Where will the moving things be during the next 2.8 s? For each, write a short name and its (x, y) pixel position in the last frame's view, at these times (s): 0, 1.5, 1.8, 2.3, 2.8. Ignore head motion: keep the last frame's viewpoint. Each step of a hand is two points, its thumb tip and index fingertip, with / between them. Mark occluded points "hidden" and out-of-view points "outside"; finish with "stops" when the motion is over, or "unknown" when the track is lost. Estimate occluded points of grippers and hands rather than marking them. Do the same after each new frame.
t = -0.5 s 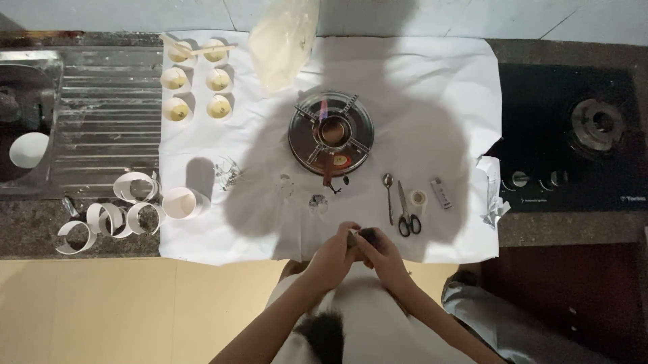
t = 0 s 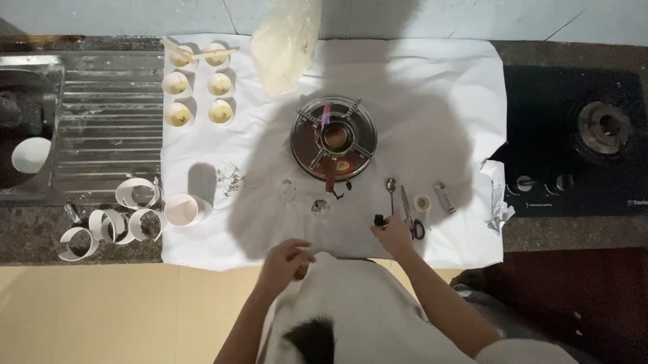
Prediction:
black-handled scissors: (410, 216) (410, 218) (418, 227) (483, 280) (549, 336)
white paper cup: (183, 210) (166, 207) (177, 222) (376, 284) (373, 250)
left hand: (308, 255)/(311, 246) (181, 217)/(175, 220) (173, 240)/(170, 229) (382, 281)/(375, 212) (363, 265)/(329, 198)
right hand: (373, 226)/(383, 225) (407, 236)/(416, 245) (417, 238)/(415, 239) (400, 273)/(428, 242) (449, 331)/(452, 284)

